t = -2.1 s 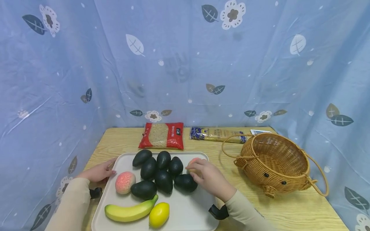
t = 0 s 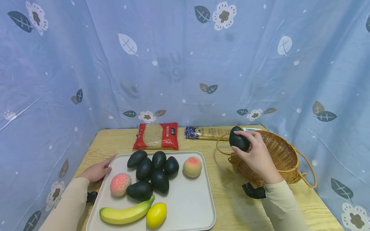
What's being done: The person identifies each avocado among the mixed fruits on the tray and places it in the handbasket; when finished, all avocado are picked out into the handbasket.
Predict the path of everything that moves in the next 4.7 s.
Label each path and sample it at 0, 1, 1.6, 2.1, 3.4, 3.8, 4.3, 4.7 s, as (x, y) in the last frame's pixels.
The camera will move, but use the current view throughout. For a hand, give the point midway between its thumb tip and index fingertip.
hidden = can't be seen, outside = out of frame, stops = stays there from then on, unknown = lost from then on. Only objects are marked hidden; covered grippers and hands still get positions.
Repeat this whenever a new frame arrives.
dark green avocado: (239, 139) (261, 152) (270, 160) stops
dark green avocado: (160, 182) (160, 182) (160, 182) (160, 182) (161, 178) (191, 156) (240, 139) (269, 139)
right hand: (235, 141) (259, 151) (258, 145) (196, 158) (154, 182) (185, 157) (234, 136) (266, 136)

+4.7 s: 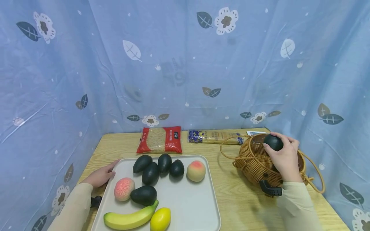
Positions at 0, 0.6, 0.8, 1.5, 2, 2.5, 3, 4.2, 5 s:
dark green avocado: (273, 143) (276, 151) (261, 157) stops
dark green avocado: (177, 169) (177, 169) (177, 169) (177, 169) (177, 169) (173, 169) (173, 169) (232, 140) (268, 148)
right hand: (270, 139) (279, 145) (280, 145) (236, 144) (184, 163) (168, 166) (168, 171) (228, 138) (267, 144)

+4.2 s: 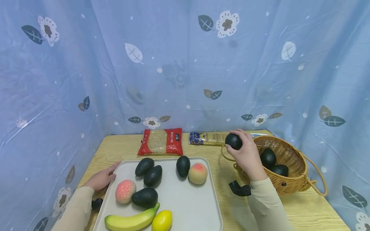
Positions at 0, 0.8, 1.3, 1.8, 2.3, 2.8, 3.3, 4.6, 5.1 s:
dark green avocado: (234, 142) (270, 150) (269, 155) (274, 158) stops
dark green avocado: (183, 166) (183, 166) (183, 166) (183, 166) (183, 166) (183, 166) (181, 166) (175, 165) (202, 149)
right hand: (230, 139) (269, 146) (272, 145) (252, 141) (209, 142) (185, 154) (178, 165) (170, 172) (198, 153)

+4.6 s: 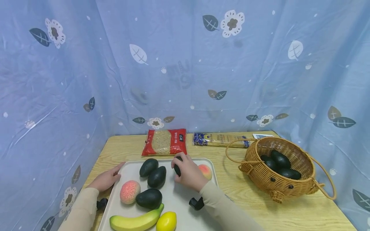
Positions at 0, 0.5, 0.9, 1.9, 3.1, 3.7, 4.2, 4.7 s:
dark green avocado: (179, 166) (206, 150) (231, 143) (282, 149) hidden hidden hidden hidden
right hand: (174, 173) (202, 154) (226, 144) (279, 144) (217, 144) (165, 166) (153, 181) (157, 183)

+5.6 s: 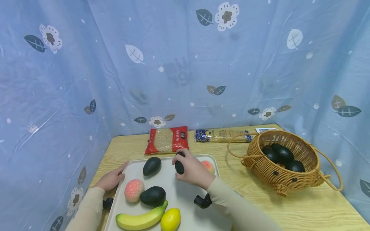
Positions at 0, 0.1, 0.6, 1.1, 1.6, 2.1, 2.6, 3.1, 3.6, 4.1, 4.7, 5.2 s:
dark green avocado: (181, 165) (189, 159) (233, 141) (270, 143) (278, 149) hidden hidden hidden hidden hidden hidden hidden
dark green avocado: (153, 196) (153, 196) (153, 196) (153, 196) (153, 196) (153, 196) (153, 196) (153, 196) (152, 198) (153, 195) (163, 183) (183, 159)
right hand: (175, 171) (183, 164) (227, 142) (267, 142) (276, 145) (239, 144) (187, 167) (160, 186) (149, 205) (151, 204) (160, 190) (178, 162)

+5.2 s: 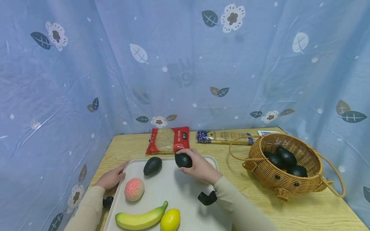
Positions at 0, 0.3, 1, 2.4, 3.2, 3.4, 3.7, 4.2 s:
dark green avocado: (183, 160) (198, 150) (247, 138) (280, 159) stops
right hand: (178, 162) (193, 151) (243, 134) (272, 142) (193, 141) (182, 144) (169, 150) (153, 160)

